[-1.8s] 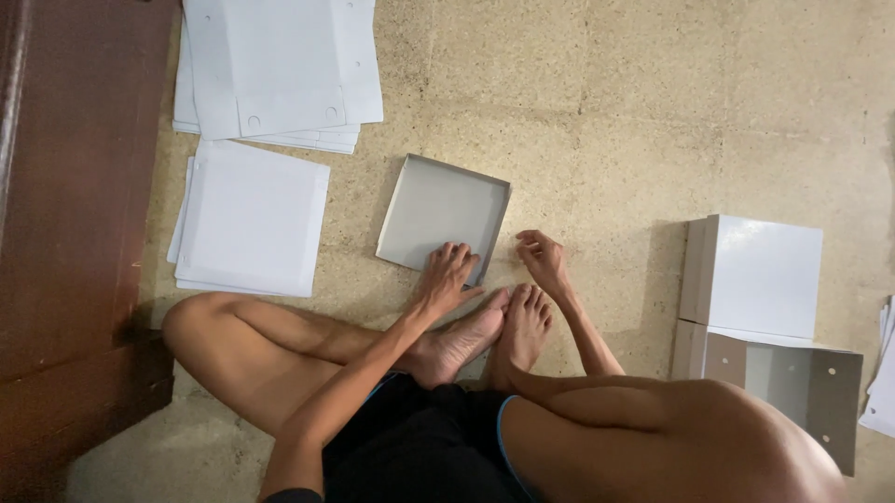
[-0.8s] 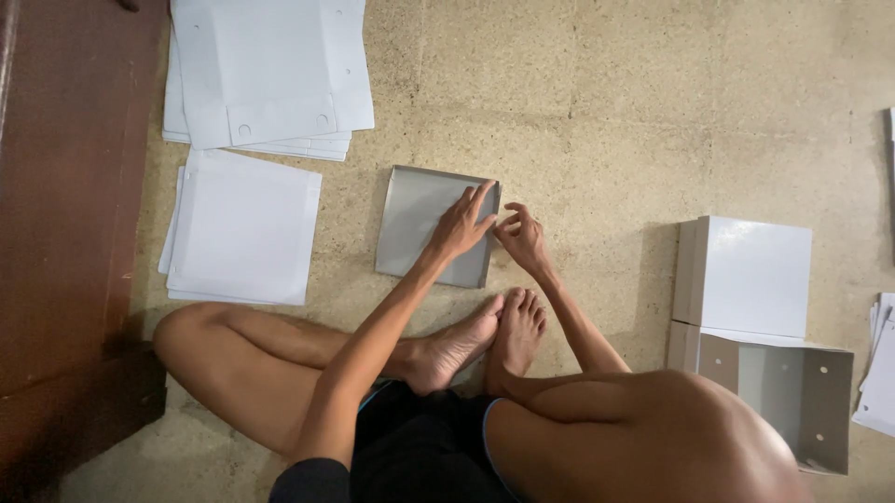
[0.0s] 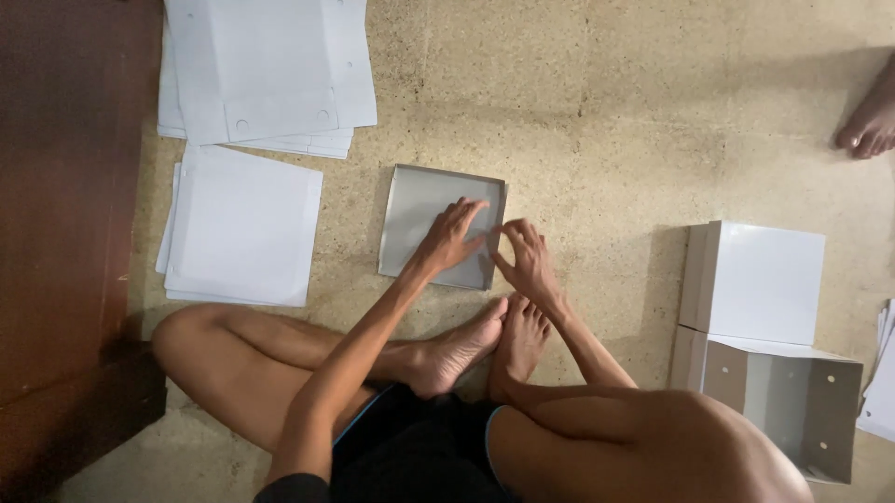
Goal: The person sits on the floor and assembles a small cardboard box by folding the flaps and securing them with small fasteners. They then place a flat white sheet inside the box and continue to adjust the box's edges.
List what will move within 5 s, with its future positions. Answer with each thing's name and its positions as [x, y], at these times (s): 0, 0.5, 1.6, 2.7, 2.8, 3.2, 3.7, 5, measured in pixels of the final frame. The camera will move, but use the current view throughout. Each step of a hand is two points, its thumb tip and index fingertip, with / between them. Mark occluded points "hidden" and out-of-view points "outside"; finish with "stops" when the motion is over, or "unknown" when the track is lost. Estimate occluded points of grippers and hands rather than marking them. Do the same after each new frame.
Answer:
left hand: [483, 237]/[488, 202] [440, 285]/[438, 282] [483, 292]/[488, 275] [486, 283]/[489, 271] [487, 283]/[488, 271] [484, 280]/[488, 278] [486, 280]/[489, 279] [476, 277]/[478, 270]
right hand: [493, 256]/[494, 230] [476, 288]/[466, 283] [493, 284]/[494, 266] [490, 277]/[494, 263] [489, 276]/[494, 263] [489, 276]/[495, 263] [485, 279]/[492, 266] [481, 286]/[479, 271]

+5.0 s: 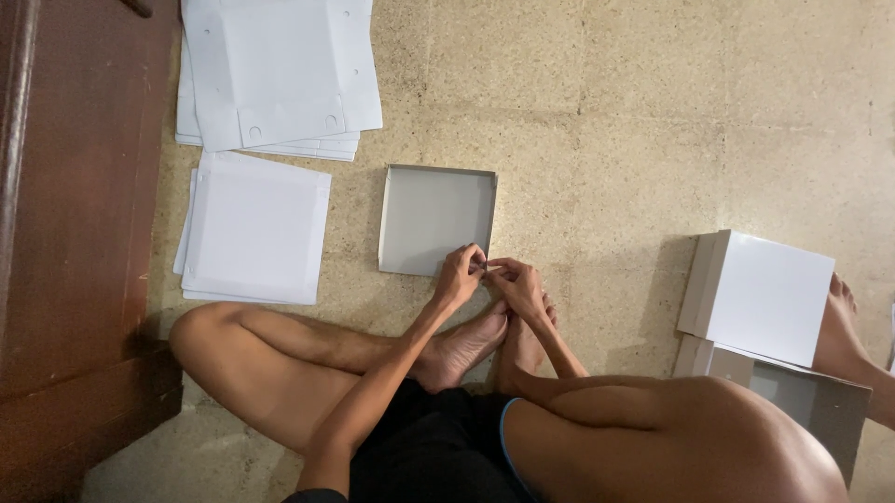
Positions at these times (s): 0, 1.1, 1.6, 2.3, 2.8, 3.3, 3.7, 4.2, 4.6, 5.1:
shallow grey cardboard box lid: [438, 222] [429, 217] [450, 207] [452, 208] [434, 230] [437, 241] stops
left hand: [481, 270]/[483, 263] [461, 284]/[462, 276] [441, 277]/[448, 274] [442, 272]/[443, 272] [475, 291]/[471, 283] [498, 218]/[500, 195] [498, 207]/[497, 204] [500, 205]/[501, 201] stops
right hand: [486, 278]/[484, 264] [508, 257]/[500, 233] [515, 241]/[517, 238] [511, 242]/[516, 241] [501, 225]/[517, 204] [497, 224]/[501, 208] [501, 228]/[501, 203] [508, 211]/[507, 203] stops

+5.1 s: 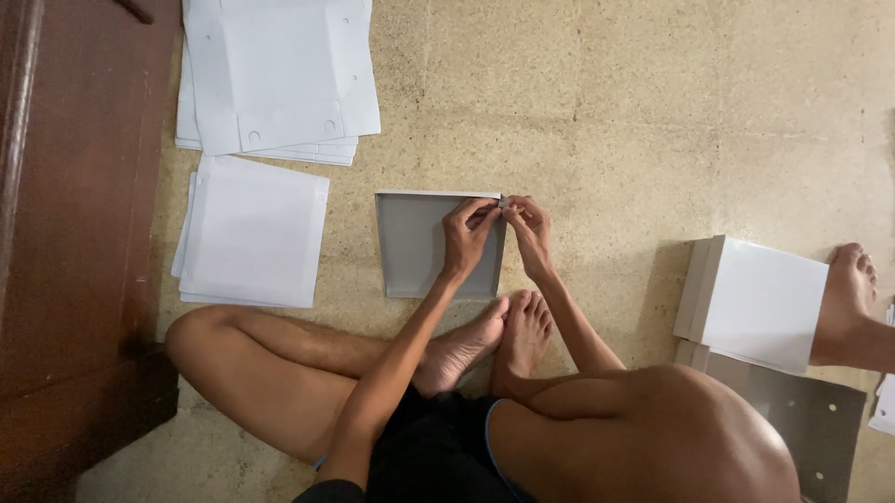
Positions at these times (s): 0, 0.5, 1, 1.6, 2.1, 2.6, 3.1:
shallow grey cardboard box lid: [439, 245] [439, 244] [435, 232] [439, 237] [453, 221] stops
left hand: [498, 207]/[498, 203] [505, 210]/[501, 203] [512, 224]/[512, 211] [495, 272]/[502, 272] [482, 278]/[482, 269] [412, 277]/[406, 276] [408, 278]/[401, 278]
right hand: [504, 208]/[502, 205] [509, 208]/[502, 206] [514, 218]/[509, 218] [504, 273]/[508, 264] [498, 279]/[499, 277] stops

